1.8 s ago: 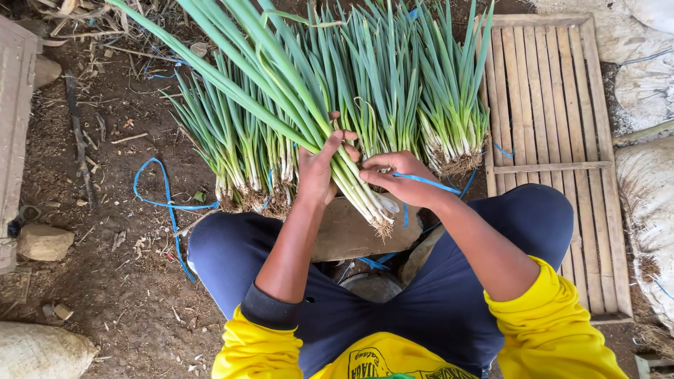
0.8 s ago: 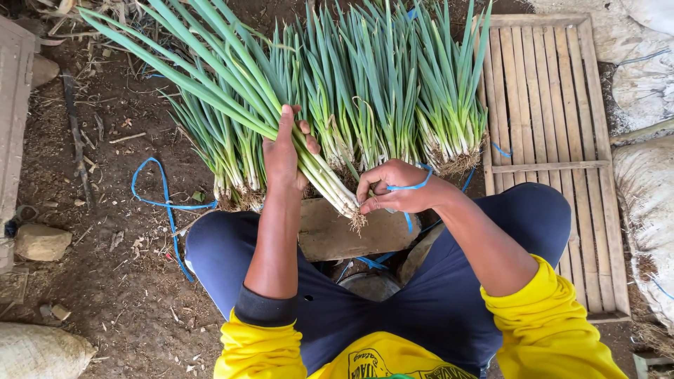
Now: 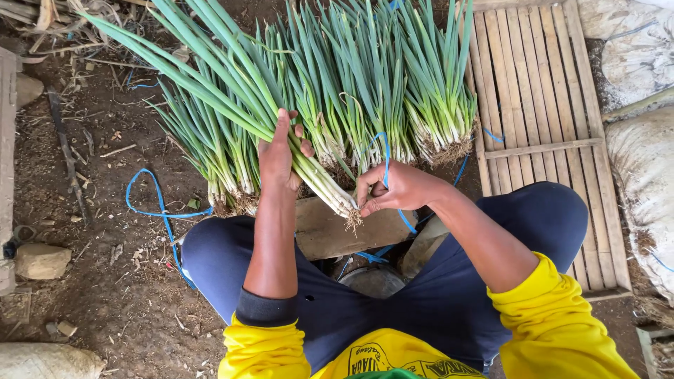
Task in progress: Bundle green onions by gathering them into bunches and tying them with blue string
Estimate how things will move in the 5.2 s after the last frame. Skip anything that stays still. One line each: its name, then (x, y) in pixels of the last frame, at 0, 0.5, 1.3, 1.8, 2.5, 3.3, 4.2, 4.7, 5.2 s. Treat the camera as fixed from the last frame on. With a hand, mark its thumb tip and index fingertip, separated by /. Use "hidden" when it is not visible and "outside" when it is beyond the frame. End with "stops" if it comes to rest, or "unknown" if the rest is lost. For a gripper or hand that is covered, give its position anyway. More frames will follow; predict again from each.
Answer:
bunch of green onions: (258, 111) (281, 109) (276, 100) (291, 98) (291, 98) (316, 112) (369, 93) (381, 105) (328, 96)
short blue string: (386, 174) (372, 186) (396, 179) (420, 179) (414, 220) (412, 122) (408, 121) (405, 116) (395, 121)
left hand: (281, 112)/(298, 115) (302, 117)/(315, 118) (310, 111)/(318, 115) (319, 108)/(326, 110) (316, 110)/(321, 112) (346, 133)/(350, 118) (373, 141)/(385, 153) (382, 150)/(390, 167) (340, 119)/(365, 131)
right hand: (358, 214)/(360, 210) (356, 218)/(359, 225) (382, 222)/(382, 222) (416, 197)/(421, 202) (409, 200)/(420, 196) (407, 132)/(413, 141) (399, 139)/(394, 134) (411, 129)/(399, 123) (375, 166)/(372, 166)

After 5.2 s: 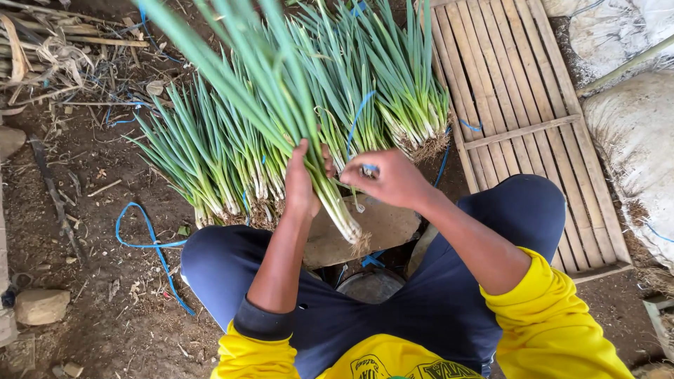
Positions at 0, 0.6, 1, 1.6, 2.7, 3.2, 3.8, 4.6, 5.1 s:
bunch of green onions: (286, 116) (275, 120) (270, 123) (300, 115) (311, 112) (351, 121) (353, 123) (355, 123) (339, 124)
short blue string: (356, 132) (354, 186) (355, 181) (364, 191) (368, 156) (377, 147) (387, 139) (384, 147) (391, 135)
left hand: (302, 136)/(328, 145) (279, 135)/(311, 153) (271, 133)/(303, 146) (308, 148)/(302, 129) (323, 149)/(303, 126) (354, 167)/(347, 144) (354, 160)/(341, 150) (352, 161)/(355, 147) (331, 163)/(329, 148)
right hand: (342, 178)/(341, 178) (336, 203)/(335, 201) (340, 201)/(338, 196) (353, 200)/(340, 178) (358, 168)/(353, 164) (354, 155)/(361, 128) (371, 151)/(375, 133) (361, 148)/(360, 143) (363, 141)/(373, 131)

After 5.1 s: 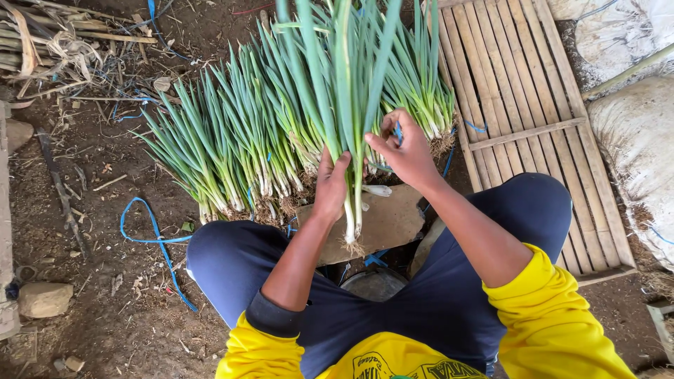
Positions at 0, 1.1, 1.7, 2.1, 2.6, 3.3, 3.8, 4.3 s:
bunch of green onions: (345, 121) (327, 124) (314, 128) (294, 135) (291, 130) (271, 137) (254, 140) (226, 133)
short blue string: (398, 132) (381, 144) (377, 143) (369, 129) (364, 134) (366, 145) (372, 147) (400, 145)
left hand: (337, 160)/(335, 145) (353, 161)/(350, 150) (343, 152)/(335, 138) (341, 153)/(325, 135) (339, 139)/(318, 140) (321, 146)/(319, 134) (301, 138)/(303, 134) (272, 128)/(274, 124)
right hand: (370, 137)/(380, 128) (358, 154)/(361, 149) (352, 155)/(353, 146) (351, 157)/(353, 149) (347, 160)/(349, 156) (343, 167)/(350, 159) (349, 156)/(352, 156) (385, 158)/(383, 164)

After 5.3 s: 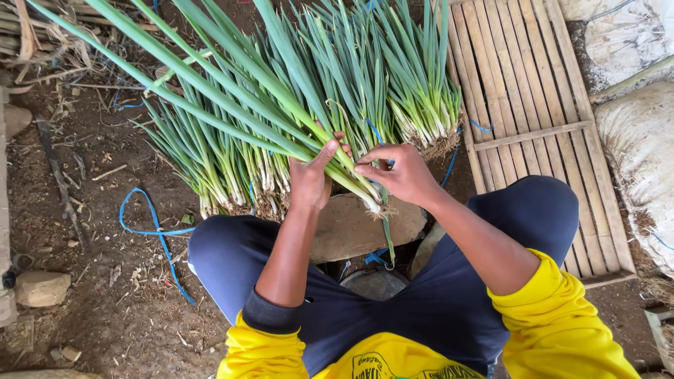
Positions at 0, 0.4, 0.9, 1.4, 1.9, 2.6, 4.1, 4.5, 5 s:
bunch of green onions: (279, 121) (275, 119) (246, 139) (198, 148) (262, 126) (267, 128) (273, 133) (287, 131) (249, 128)
short blue string: (381, 142) (380, 153) (396, 146) (435, 128) (375, 150) (373, 144) (363, 147) (353, 160) (364, 171)
left hand: (344, 138)/(344, 141) (328, 143)/(336, 139) (309, 140)/(323, 136) (236, 134)/(233, 118) (310, 138)/(313, 124) (318, 140)/(314, 123) (338, 145)/(336, 132) (316, 135)/(325, 128) (273, 125)/(284, 112)
right hand: (357, 168)/(357, 163) (363, 160)/(358, 162) (381, 147)/(374, 149) (438, 100)/(435, 97) (349, 184)/(345, 166) (354, 180)/(354, 175) (356, 171)/(355, 164) (350, 194)/(351, 188) (384, 211)/(384, 205)

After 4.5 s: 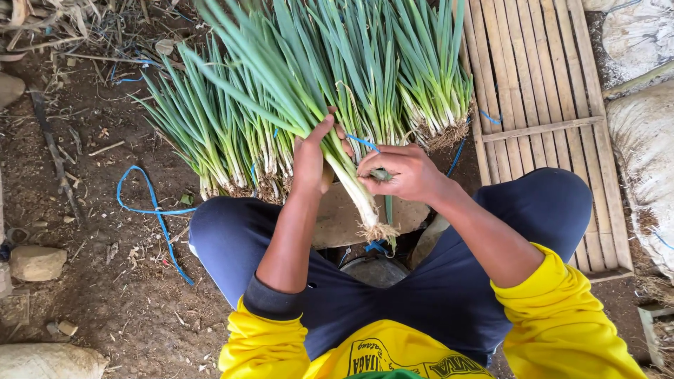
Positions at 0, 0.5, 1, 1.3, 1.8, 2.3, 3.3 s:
bunch of green onions: (297, 111) (257, 105) (278, 106) (276, 105) (277, 107) (275, 107) (283, 102)
short blue string: (365, 144) (377, 156) (377, 147) (375, 155) (373, 151) (373, 141) (355, 166)
left hand: (327, 116)/(336, 110) (283, 104)/(294, 90) (308, 113)/(322, 99) (314, 118)/(319, 96) (317, 119)/(321, 96) (313, 120)/(318, 97) (305, 111)/(319, 92)
right hand: (360, 179)/(362, 173) (395, 198)/(396, 191) (354, 181)/(353, 166) (354, 177)/(356, 164) (356, 173)/(357, 169) (360, 172)/(362, 169) (357, 196)/(351, 199)

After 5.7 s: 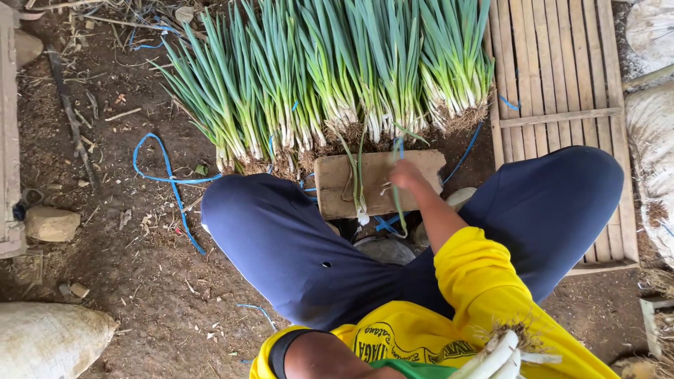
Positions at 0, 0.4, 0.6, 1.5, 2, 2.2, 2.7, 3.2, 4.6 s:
bunch of green onions: hidden (155, 167) (198, 59) (197, 22) (200, 22) (200, 27) (214, 27) (281, 57) (351, 50)
short blue string: (400, 149) (372, 150) hidden hidden hidden hidden hidden (394, 161) (425, 87)
small handful of green onions: hidden hidden hidden hidden hidden hidden (306, 53) (365, 27) (383, 40)
right hand: (385, 181)/(388, 179) (372, 167)/(374, 178) (381, 125)/(379, 139) (297, 155)/(295, 140) (286, 143)/(288, 137) (299, 139)/(301, 137) (328, 125)/(330, 123) (386, 129)/(384, 105) (446, 98)/(439, 95)

